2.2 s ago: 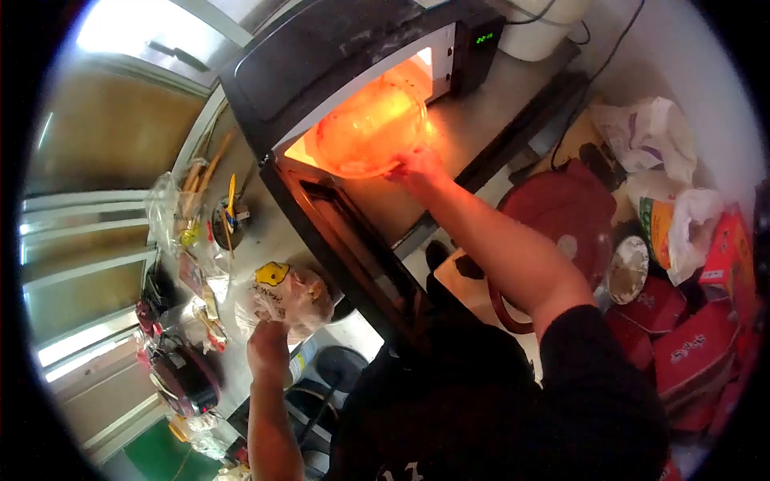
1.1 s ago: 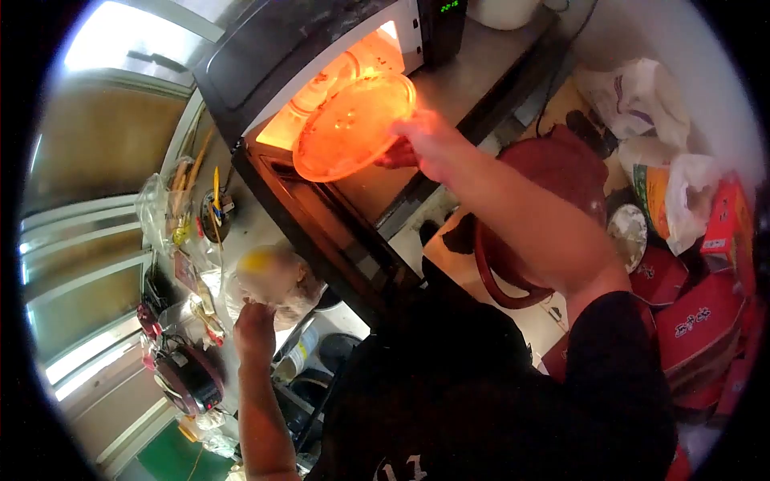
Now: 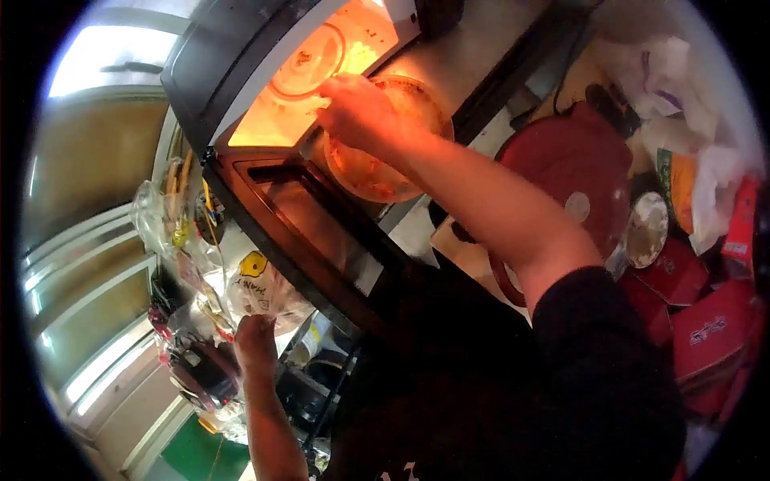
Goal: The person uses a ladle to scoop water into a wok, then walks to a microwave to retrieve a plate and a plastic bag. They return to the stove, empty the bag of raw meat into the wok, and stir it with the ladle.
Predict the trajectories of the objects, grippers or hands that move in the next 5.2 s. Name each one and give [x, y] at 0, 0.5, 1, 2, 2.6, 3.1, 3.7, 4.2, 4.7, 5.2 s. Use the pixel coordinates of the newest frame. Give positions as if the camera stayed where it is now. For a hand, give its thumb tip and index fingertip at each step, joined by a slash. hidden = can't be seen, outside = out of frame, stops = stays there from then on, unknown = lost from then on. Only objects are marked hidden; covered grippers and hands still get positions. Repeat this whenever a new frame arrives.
round glass microwave plate: [392, 139] [393, 144] [337, 85] [315, 64] [314, 65] [318, 65] [319, 62] [322, 64] hidden hidden
left hand: [269, 322]/[266, 321] [269, 320]/[265, 320] [268, 321]/[267, 322] [268, 320]/[266, 321] [269, 321]/[266, 322] [268, 322]/[267, 321] [267, 322]/[266, 322] [268, 321]/[266, 321] [256, 336]/[239, 329] [256, 321]/[236, 309]
right hand: [333, 115]/[334, 99] [444, 161]/[438, 164] [389, 104]/[385, 105] [296, 107]/[291, 91] [285, 110]/[271, 100] [301, 112]/[289, 87] [311, 108]/[298, 89] [307, 101]/[287, 89] [335, 93]/[334, 76] [213, 365]/[207, 331]

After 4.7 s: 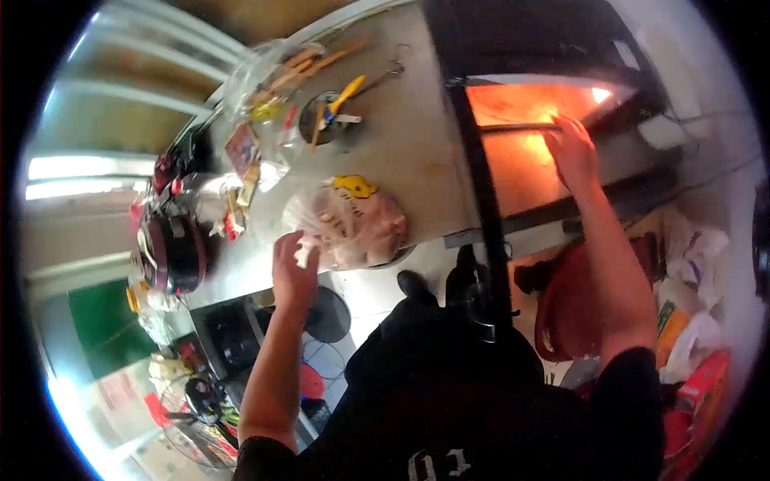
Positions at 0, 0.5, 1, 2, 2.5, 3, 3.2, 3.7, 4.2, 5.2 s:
clear plastic bag with yellow smiley: [349, 222] [349, 222] [349, 223] [347, 219] [347, 218] [350, 217] [348, 219] [353, 216] [350, 218] [315, 238]
left hand: [317, 252]/[302, 234] [314, 238]/[300, 214] [317, 237]/[316, 210] [312, 229]/[317, 211] [313, 232]/[317, 205] [313, 233]/[317, 210] [316, 237]/[304, 206] [325, 241]/[298, 210] [324, 242]/[298, 211] [316, 266]/[314, 260]
right hand: [550, 130]/[552, 117] [371, 249]/[378, 211] [366, 237]/[391, 227] [378, 231]/[390, 221] [370, 223]/[390, 207] [378, 222]/[391, 206] [373, 221]/[388, 206] [376, 222]/[396, 208] [369, 225]/[390, 206] [391, 287]/[407, 268]

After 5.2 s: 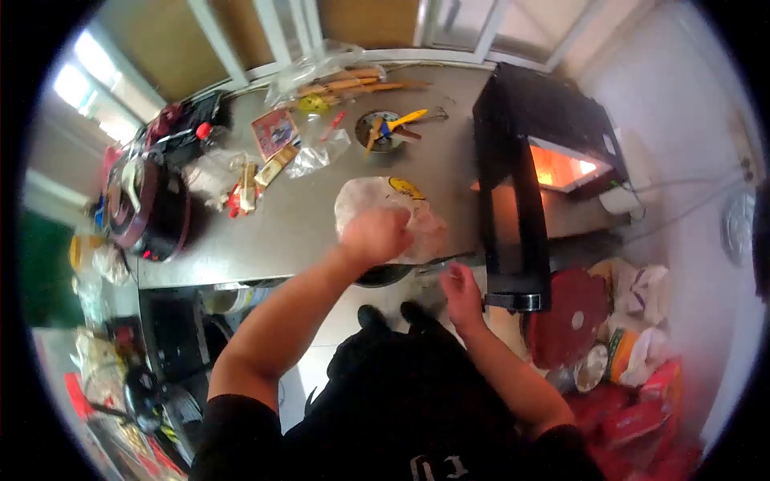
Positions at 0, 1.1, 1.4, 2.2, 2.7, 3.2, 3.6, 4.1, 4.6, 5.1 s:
clear plastic bag with yellow smiley: [391, 218] outside outside hidden hidden hidden hidden hidden hidden hidden
left hand: [400, 238]/[393, 234] outside unknown
right hand: [442, 276]/[451, 264] outside outside outside unknown

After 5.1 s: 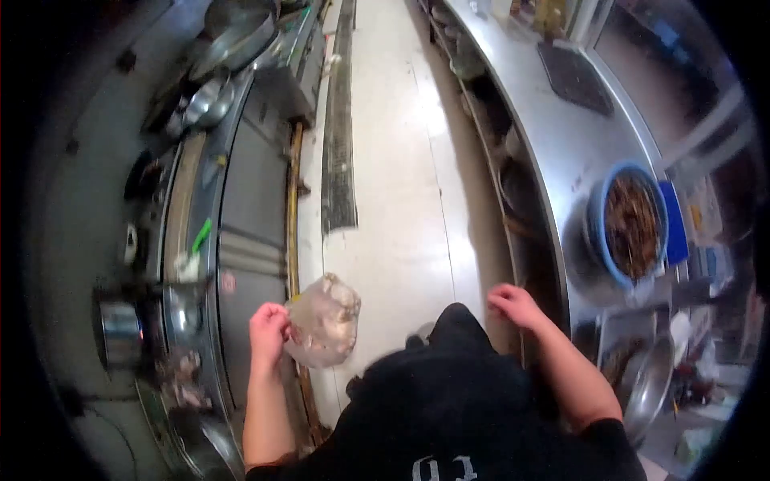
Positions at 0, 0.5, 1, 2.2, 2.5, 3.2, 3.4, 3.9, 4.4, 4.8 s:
clear plastic bag with yellow smiley: [322, 321] [316, 30] outside outside outside outside outside outside outside outside
left hand: [283, 311]/[282, 310] [298, 27]/[298, 25] outside outside outside outside outside outside outside outside
right hand: [490, 298]/[490, 299] [400, 36]/[401, 40] [429, 1]/[429, 4] outside outside outside outside outside stops

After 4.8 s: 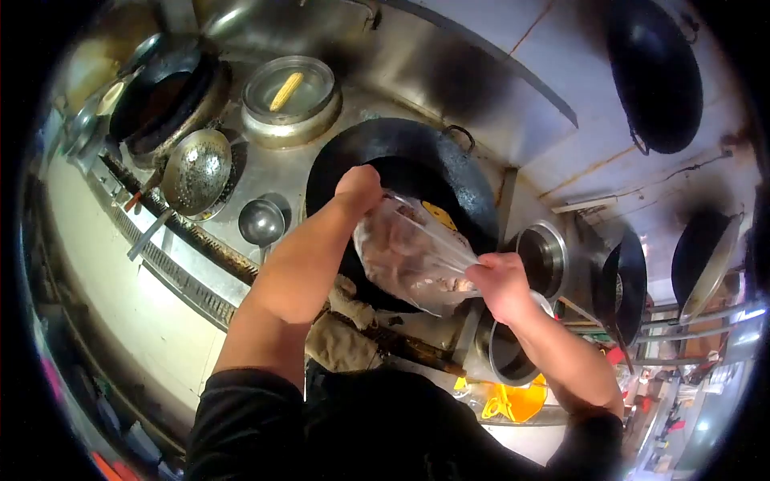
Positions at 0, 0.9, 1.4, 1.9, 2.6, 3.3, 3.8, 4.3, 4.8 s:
clear plastic bag with yellow smiley: [415, 254] [408, 244] [411, 250] [416, 242] [418, 224] [446, 210] [429, 210] [428, 208] [443, 203]
clump of raw meat: [408, 259] [404, 258] [403, 256] [412, 249] [409, 224] [440, 217] [392, 210] [410, 219] [410, 219]
left hand: [371, 195]/[368, 192] [381, 210]/[372, 210] [366, 191]/[355, 180] [412, 309]/[406, 295] [366, 244]/[380, 241] [421, 198]/[430, 195] [423, 192]/[431, 189] [395, 175]/[400, 179] [400, 193]/[394, 201]
right hand: [472, 273]/[478, 286] [450, 248]/[454, 258] [484, 229]/[493, 248] [478, 166]/[488, 193] [487, 138]/[490, 153] [481, 163]/[480, 177] [458, 210]/[453, 210] [470, 200]/[472, 194] [498, 162]/[496, 159]

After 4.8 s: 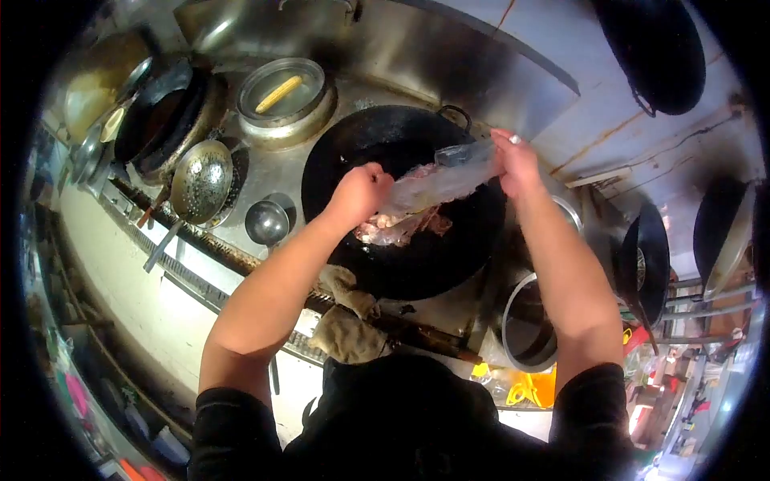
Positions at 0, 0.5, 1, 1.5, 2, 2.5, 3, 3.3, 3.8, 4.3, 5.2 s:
clear plastic bag with yellow smiley: [436, 185] [445, 189] [399, 241] [432, 240] [486, 249] [459, 306] [471, 446] outside hidden hidden hidden
clump of raw meat: [403, 214] [403, 214] [403, 214] [403, 214] [403, 214] [403, 214] [403, 214] [403, 214] [403, 214] [403, 214] [417, 202]
long-handled steel ladle: [267, 238] [267, 238] [267, 238] [267, 238] [267, 238] [267, 238] hidden hidden hidden [250, 310] [494, 277]
left hand: [387, 180]/[383, 189] [397, 183]/[383, 191] [382, 242]/[386, 240] [402, 267]/[412, 232] [404, 243]/[404, 216] [445, 298]/[449, 287] [467, 467]/[480, 461] [458, 467]/[469, 461] [302, 379]/[271, 359] [264, 376]/[261, 377] [404, 187]/[432, 160]
right hand: [491, 137]/[489, 134] [479, 111]/[475, 99] [398, 270]/[408, 247] [448, 220]/[439, 235] [509, 250]/[497, 252] [474, 317]/[477, 309] [483, 452]/[476, 448] outside [445, 465]/[445, 460] [280, 373]/[283, 364] [433, 384]/[443, 374]

